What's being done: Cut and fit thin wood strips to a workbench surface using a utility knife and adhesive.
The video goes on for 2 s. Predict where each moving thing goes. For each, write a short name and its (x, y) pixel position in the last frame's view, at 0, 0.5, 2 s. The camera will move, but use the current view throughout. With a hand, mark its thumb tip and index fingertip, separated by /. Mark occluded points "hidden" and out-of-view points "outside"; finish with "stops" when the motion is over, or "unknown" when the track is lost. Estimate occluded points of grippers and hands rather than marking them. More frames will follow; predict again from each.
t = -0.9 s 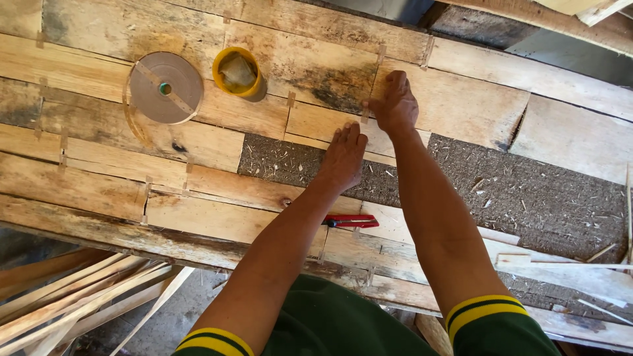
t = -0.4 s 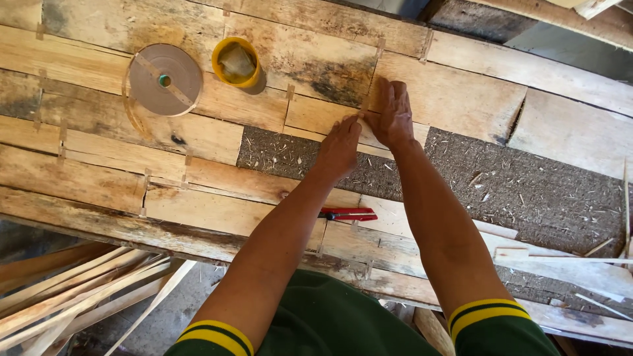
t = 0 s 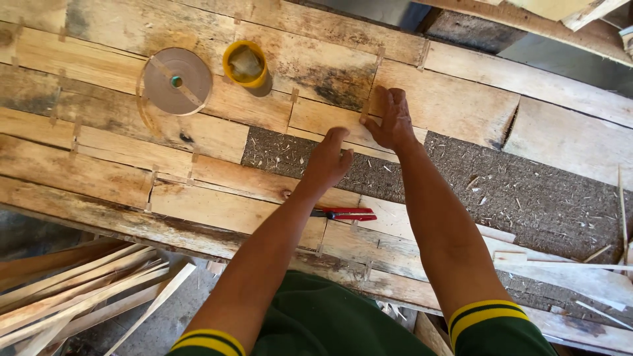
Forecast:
left hand: (349, 152)/(346, 133) (254, 255)/(257, 257) (275, 278)/(270, 274)
right hand: (362, 123)/(381, 85) (375, 134)/(396, 109) (437, 86)/(464, 64)

